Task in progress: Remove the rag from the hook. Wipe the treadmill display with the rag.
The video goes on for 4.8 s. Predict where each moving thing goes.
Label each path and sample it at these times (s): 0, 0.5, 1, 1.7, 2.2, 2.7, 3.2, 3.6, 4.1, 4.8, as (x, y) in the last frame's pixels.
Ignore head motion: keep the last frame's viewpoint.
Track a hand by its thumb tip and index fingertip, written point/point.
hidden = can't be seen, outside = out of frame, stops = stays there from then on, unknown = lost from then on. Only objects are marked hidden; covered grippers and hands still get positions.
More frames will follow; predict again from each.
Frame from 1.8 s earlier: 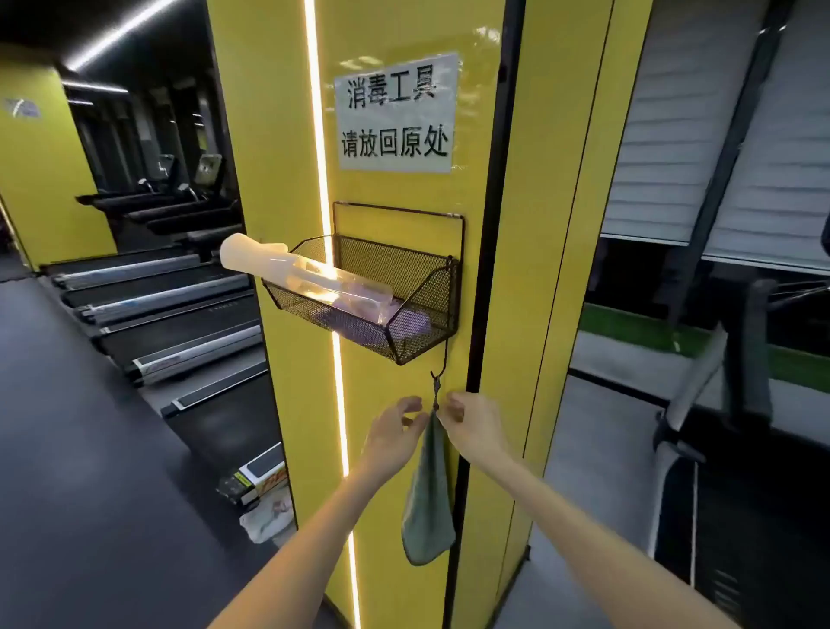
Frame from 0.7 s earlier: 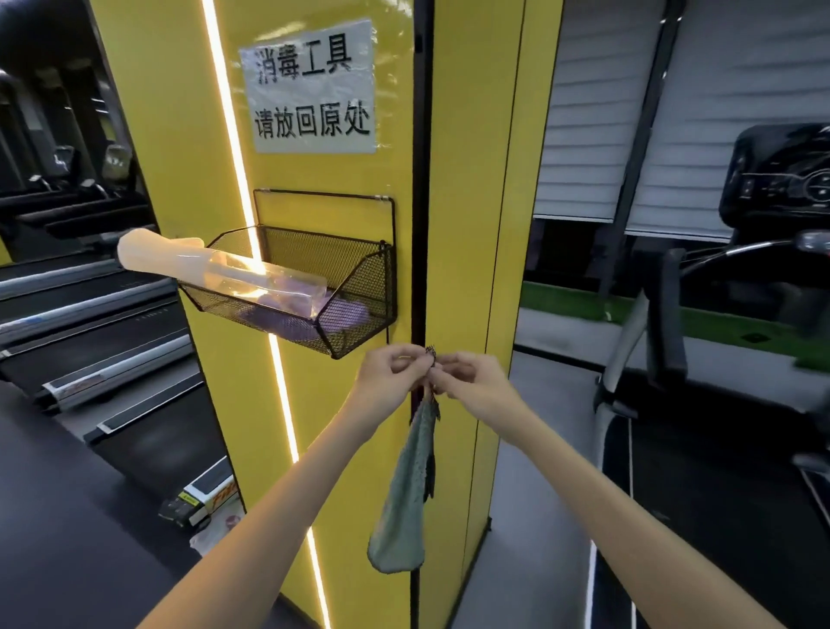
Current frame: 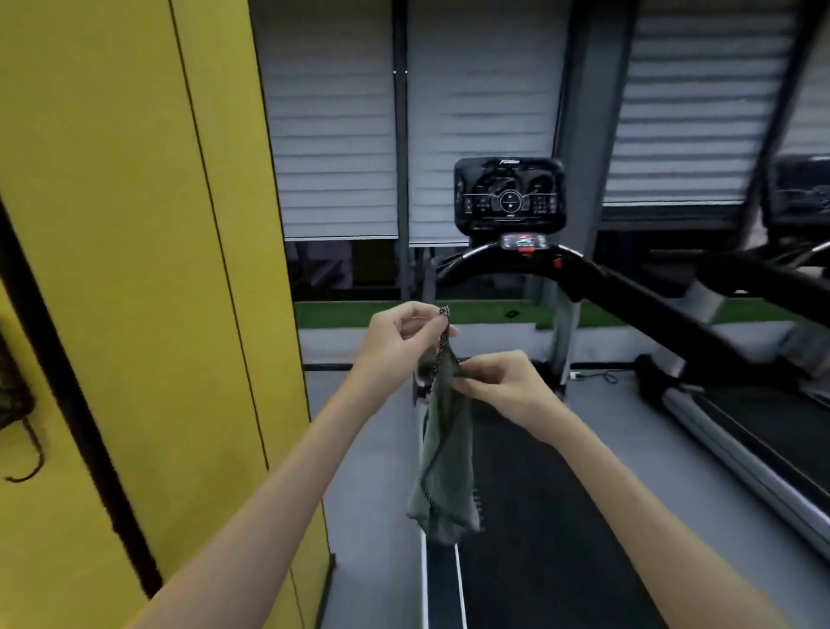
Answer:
green cleaning rag: (445, 454) (637, 385) (612, 331) (561, 192) (547, 194) (528, 204) (534, 178) (541, 173) (547, 186) (533, 181)
left hand: (443, 321)/(445, 326) (637, 317)/(621, 305) (590, 303)/(598, 306) (542, 171)/(551, 168) (536, 170)/(537, 167) (513, 198)/(512, 196) (522, 175)/(519, 181) (531, 189)/(533, 204) (538, 176)/(540, 182) (530, 161)/(534, 165)
right hand: (452, 381)/(445, 378) (617, 313)/(606, 313) (617, 273)/(608, 273) (587, 158)/(591, 165) (563, 182)/(556, 187) (541, 180)/(536, 176) (534, 165)/(532, 161) (539, 162)/(538, 156) (546, 169)/(539, 162) (539, 183)/(532, 185)

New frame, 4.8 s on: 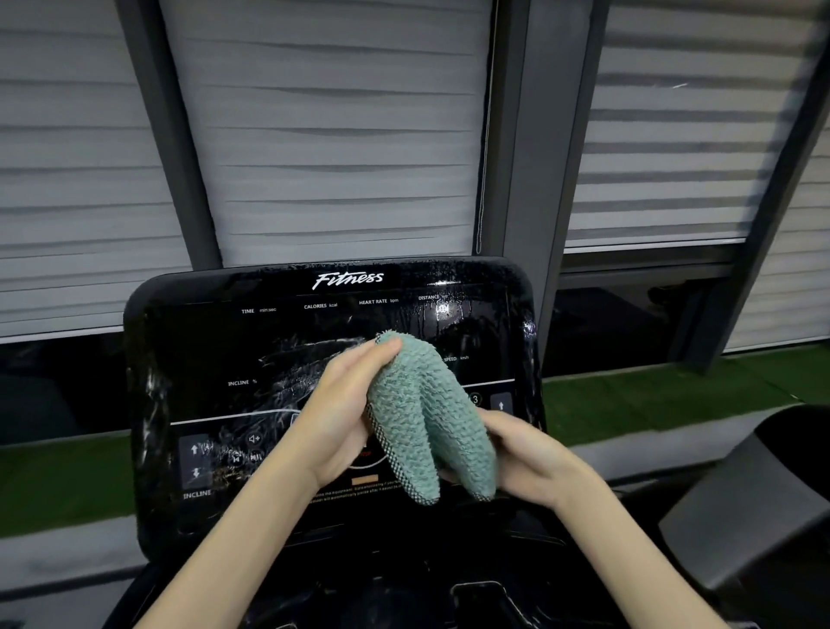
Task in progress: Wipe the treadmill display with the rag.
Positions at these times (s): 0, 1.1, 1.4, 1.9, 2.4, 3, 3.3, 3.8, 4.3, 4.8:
green cleaning rag: (425, 412) (458, 415) (461, 423) (435, 375) (447, 390) (467, 414) (479, 387) (515, 366) (503, 259) (514, 330)
left hand: (402, 342)/(427, 351) (379, 375)/(376, 398) (440, 359)/(430, 387) (434, 365)/(436, 338) (424, 350)/(439, 351) (460, 418)/(459, 402) (474, 379)/(477, 377) (424, 318)/(411, 280) (430, 306)/(407, 267) (426, 306)/(406, 266)
right hand: (454, 413)/(425, 416) (501, 378)/(526, 393) (466, 371)/(486, 388) (468, 360)/(465, 343) (475, 360)/(475, 379) (473, 423)/(466, 394) (485, 375)/(469, 363) (506, 366)/(513, 354) (508, 278)/(504, 251) (530, 346)/(515, 330)

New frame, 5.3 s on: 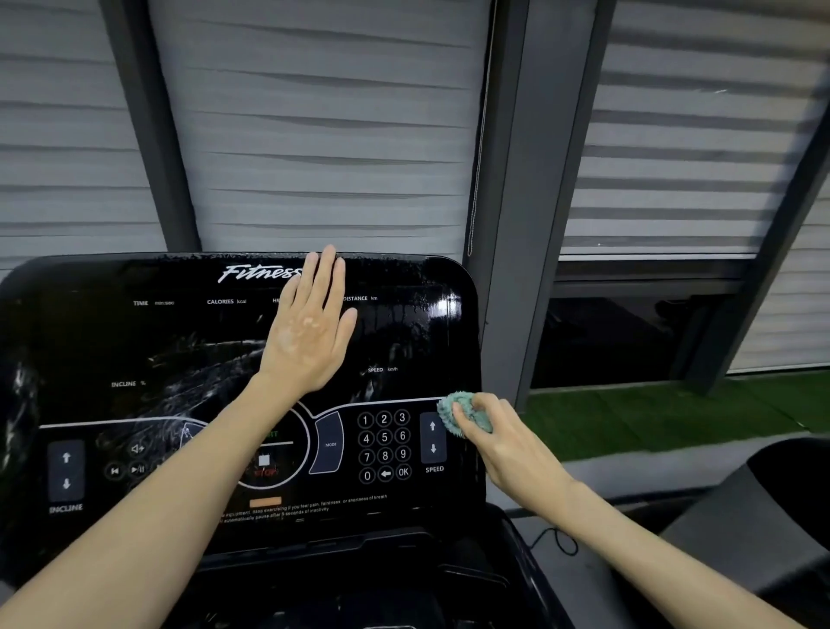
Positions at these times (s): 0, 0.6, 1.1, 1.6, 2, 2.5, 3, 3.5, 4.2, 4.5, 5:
green cleaning rag: (459, 412) (452, 331) (465, 509) (448, 280) (451, 369) (455, 499) (438, 255) (424, 477) (407, 267) (393, 384) (385, 435)
right hand: (491, 445)/(458, 407) (478, 354)/(456, 326) (509, 558)/(463, 504) (463, 295)/(451, 276) (477, 393)/(453, 363) (502, 537)/(459, 490) (451, 269)/(443, 249) (455, 517)/(422, 474) (426, 282)/(410, 261) (429, 412)/(396, 375) (417, 459)/(385, 428)

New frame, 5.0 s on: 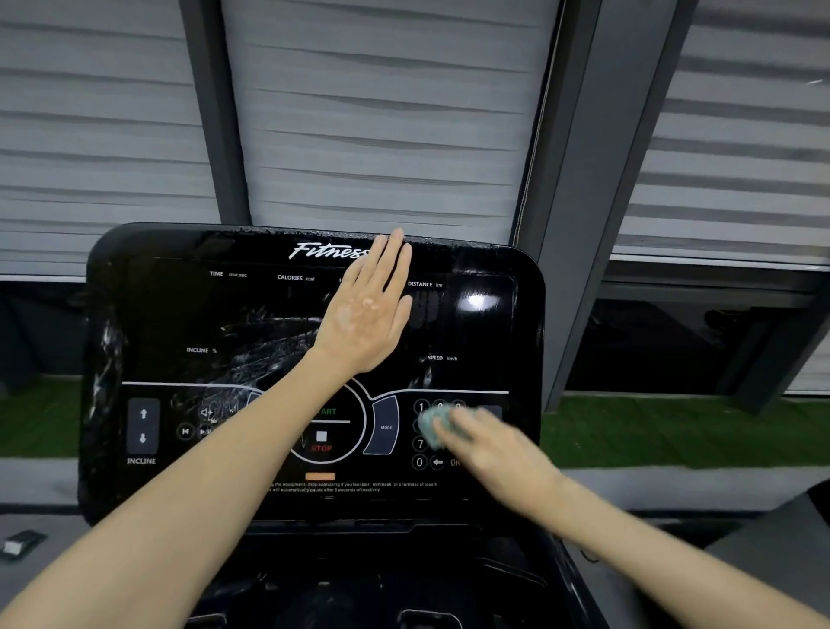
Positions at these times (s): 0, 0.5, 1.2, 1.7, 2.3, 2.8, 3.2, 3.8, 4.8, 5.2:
green cleaning rag: (440, 424) (444, 300) (412, 396) (408, 323) (386, 369) (366, 363) (352, 485) (353, 296) (329, 250) (306, 448)
left hand: (405, 295)/(400, 246) (362, 298)/(358, 249) (326, 294)/(325, 247) (302, 297)/(303, 250) (300, 298)/(302, 252) (300, 299)/(302, 252) (300, 300)/(301, 252) (297, 301)/(301, 250) (225, 282)/(229, 236) (221, 289)/(226, 241)
right hand: (469, 451)/(441, 416) (458, 319)/(449, 295) (435, 425)/(410, 386) (419, 342)/(411, 318) (406, 392)/(381, 360) (386, 389)/(366, 355) (385, 527)/(350, 486) (374, 320)/(353, 291) (345, 268)/(331, 244) (329, 490)/(294, 452)

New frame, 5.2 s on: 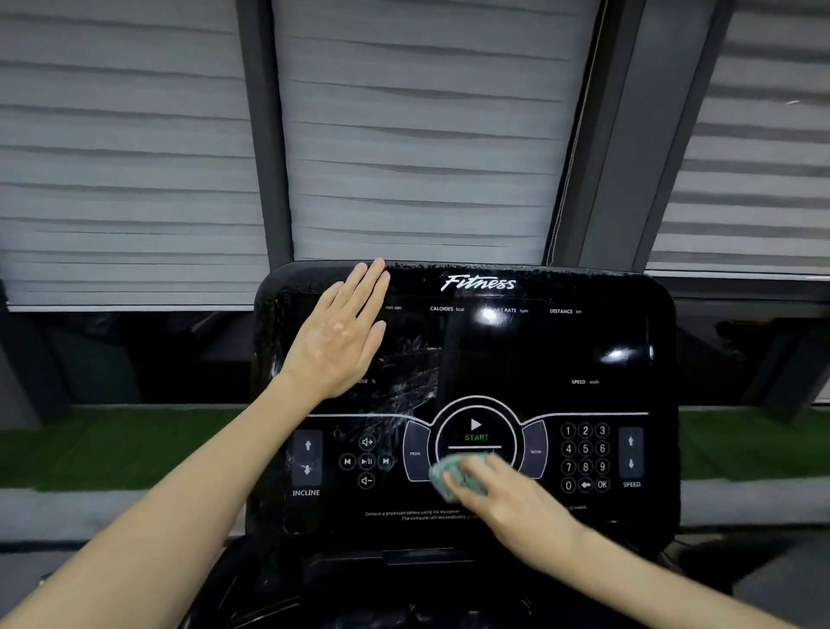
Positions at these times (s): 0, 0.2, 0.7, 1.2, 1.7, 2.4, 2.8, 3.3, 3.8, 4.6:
green cleaning rag: (454, 475) (452, 520) (437, 276) (422, 525) (401, 301) (372, 521) (375, 311) (356, 436) (347, 398) (329, 524)
left hand: (379, 321)/(378, 276) (378, 320)/(379, 274) (373, 322)/(379, 275) (376, 322)/(378, 274) (352, 324)/(353, 278) (330, 327)/(332, 281) (325, 329)/(332, 281) (324, 332)/(332, 284) (319, 330)/(331, 285) (292, 322)/(303, 276)
right hand: (481, 516)/(447, 479) (483, 566)/(449, 529) (459, 293)/(441, 271) (450, 564)/(420, 534) (415, 318)/(401, 294) (401, 553)/(373, 531) (397, 331)/(377, 305) (387, 464)/(356, 434) (383, 425)/(349, 398) (366, 566)/(328, 539)

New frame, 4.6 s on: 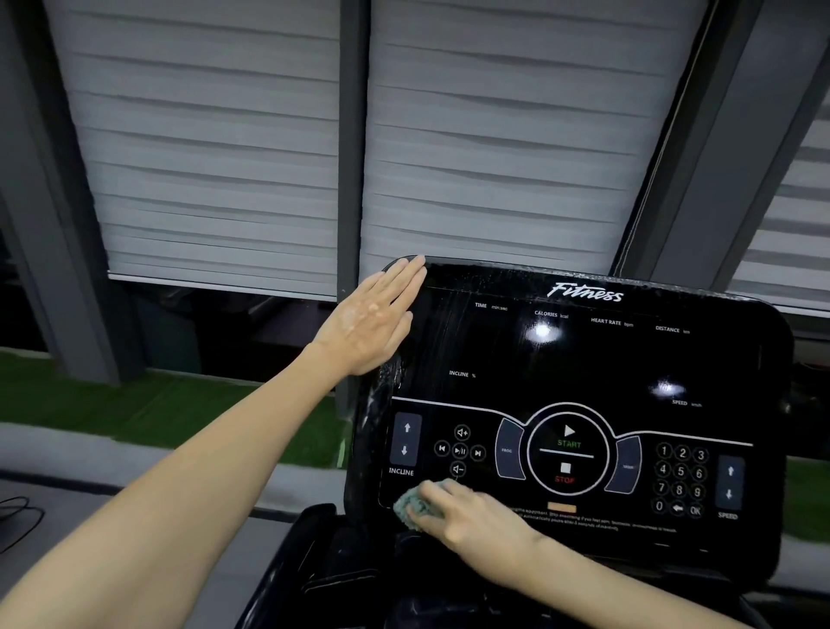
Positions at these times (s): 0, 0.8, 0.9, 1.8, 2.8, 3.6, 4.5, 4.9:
green cleaning rag: (418, 505) (432, 417) (430, 477) (557, 395) (564, 394) (549, 396) (483, 353) (416, 262)
left hand: (407, 311)/(417, 270) (414, 313)/(418, 272) (417, 312)/(417, 271) (557, 363)/(570, 352) (554, 378)/(555, 362) (531, 391)/(537, 394) (472, 330)/(492, 315) (389, 260)/(412, 237)
right hand: (450, 550)/(418, 518) (453, 448)/(430, 415) (455, 521)/(427, 486) (579, 360)/(561, 355) (602, 345)/(573, 347) (585, 395)/(573, 379) (588, 368)/(571, 340) (577, 334)/(558, 313)

